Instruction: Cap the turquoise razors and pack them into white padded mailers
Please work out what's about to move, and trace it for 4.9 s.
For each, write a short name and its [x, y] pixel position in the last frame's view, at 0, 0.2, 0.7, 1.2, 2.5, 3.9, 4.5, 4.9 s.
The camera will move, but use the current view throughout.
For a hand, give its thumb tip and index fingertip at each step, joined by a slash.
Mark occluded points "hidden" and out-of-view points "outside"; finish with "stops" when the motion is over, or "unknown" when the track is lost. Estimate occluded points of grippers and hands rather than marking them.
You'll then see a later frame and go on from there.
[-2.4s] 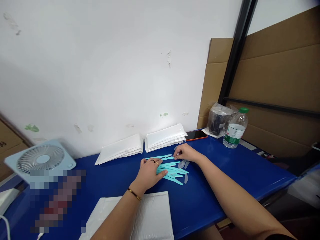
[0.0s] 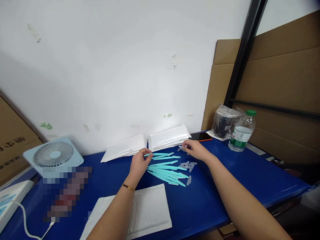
left hand: [152, 154]/[151, 154] [152, 151]/[149, 149] [156, 153]/[156, 151] [160, 160]/[162, 158] [165, 167]/[166, 165] [166, 168]/[165, 162] stops
right hand: [183, 148]/[184, 149] [182, 146]/[182, 147] [175, 148]/[173, 147] [173, 151]/[173, 153] [181, 159]/[179, 159] [186, 165]/[190, 163] [183, 164]/[185, 162] [178, 159]/[177, 160]

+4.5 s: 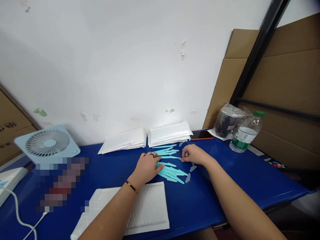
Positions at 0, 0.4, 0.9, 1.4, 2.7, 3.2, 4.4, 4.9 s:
left hand: [165, 165]/[163, 159] [166, 166]/[164, 158] [167, 165]/[166, 166] [169, 171]/[168, 162] [171, 171]/[169, 162] [173, 174]/[171, 162] [176, 178]/[173, 168] [176, 179]/[173, 167]
right hand: [183, 161]/[184, 160] [178, 156]/[177, 157] [194, 159]/[190, 157] [185, 159]/[184, 158] [188, 155]/[187, 153] [188, 160]/[186, 158] [191, 154]/[189, 154] [185, 162]/[184, 160]

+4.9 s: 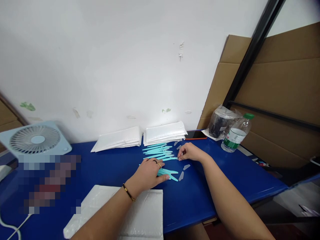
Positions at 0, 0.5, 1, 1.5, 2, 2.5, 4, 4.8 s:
left hand: [170, 177]/[167, 165] [159, 168]/[160, 168] [155, 162]/[155, 165] [158, 166]/[158, 168] [160, 172]/[163, 158] [163, 172]/[167, 158] [161, 179]/[168, 164] [158, 178]/[158, 176]
right hand: [179, 160]/[178, 159] [187, 166]/[184, 162] [181, 162]/[180, 160] [178, 161]/[178, 160] [175, 163]/[176, 162] [172, 160]/[174, 159] [182, 160]/[181, 159] [182, 149]/[180, 149]

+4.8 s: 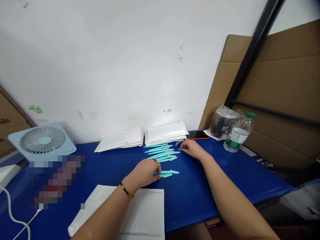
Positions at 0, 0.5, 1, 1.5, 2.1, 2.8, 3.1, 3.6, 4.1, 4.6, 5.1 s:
left hand: [160, 177]/[160, 175] [162, 160]/[162, 162] [157, 157]/[158, 158] [157, 155]/[157, 157] [156, 156]/[157, 157] [158, 158]/[158, 159] [157, 162]/[159, 158] [162, 167]/[162, 168] [158, 154]/[156, 157] [155, 154]/[153, 159] [157, 157]/[156, 160]
right hand: [184, 149]/[181, 149] [180, 144]/[180, 144] [173, 150]/[172, 150] [171, 151]/[171, 151] [172, 150]/[171, 149] [169, 153]/[168, 152] [182, 144]/[178, 143] [182, 146]/[182, 146] [177, 142]/[178, 140] [175, 148]/[175, 146] [171, 155]/[169, 157]

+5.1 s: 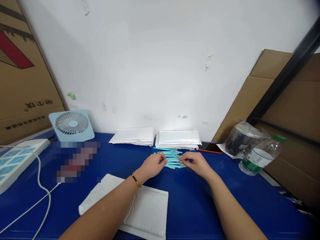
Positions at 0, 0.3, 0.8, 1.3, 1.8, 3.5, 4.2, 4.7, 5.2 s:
bunch of turquoise razors: [171, 159] [171, 159] [175, 159] [178, 162] [176, 162] [181, 147] [182, 155] [188, 152] [185, 165]
phone in orange case: [210, 147] [210, 147] [210, 146] [214, 148] [215, 146] [225, 157] stops
left hand: [167, 159]/[165, 162] [170, 168]/[168, 153] [173, 162]/[170, 150] [175, 165]/[173, 152] [177, 160]/[172, 149] [183, 151]/[182, 147] [192, 162]/[189, 163] [191, 159]/[192, 153] [188, 170]/[189, 170]
right hand: [181, 161]/[179, 162] [199, 154]/[195, 153] [212, 153]/[202, 141] [213, 155]/[204, 144] [214, 153]/[207, 138] [176, 140]/[178, 134] [194, 130]/[181, 132] [181, 153]/[184, 143] [181, 158]/[185, 164]

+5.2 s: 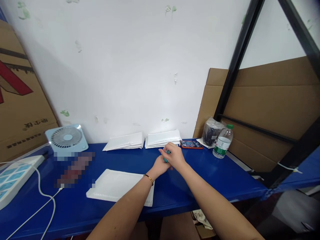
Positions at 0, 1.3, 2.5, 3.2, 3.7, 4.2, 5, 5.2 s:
bunch of turquoise razors: [166, 156] [184, 222] [191, 193] [194, 188] [181, 170] [169, 154] hidden hidden
white padded mailer: [122, 187] [122, 187] [140, 180] [153, 173] [157, 168] [165, 157] [157, 180] [156, 188]
left hand: [171, 161]/[172, 160] [170, 195]/[167, 201] [153, 161]/[155, 161] [152, 193]/[163, 163] [156, 176]/[161, 165] [164, 164]/[164, 147] [151, 179]/[165, 170] [148, 229]/[160, 197]
right hand: [162, 150]/[165, 154] outside/[177, 236] [198, 213]/[202, 207] [208, 193]/[202, 190] [192, 168]/[188, 168] [164, 156]/[164, 152] [172, 187]/[171, 189] [174, 209]/[172, 210]

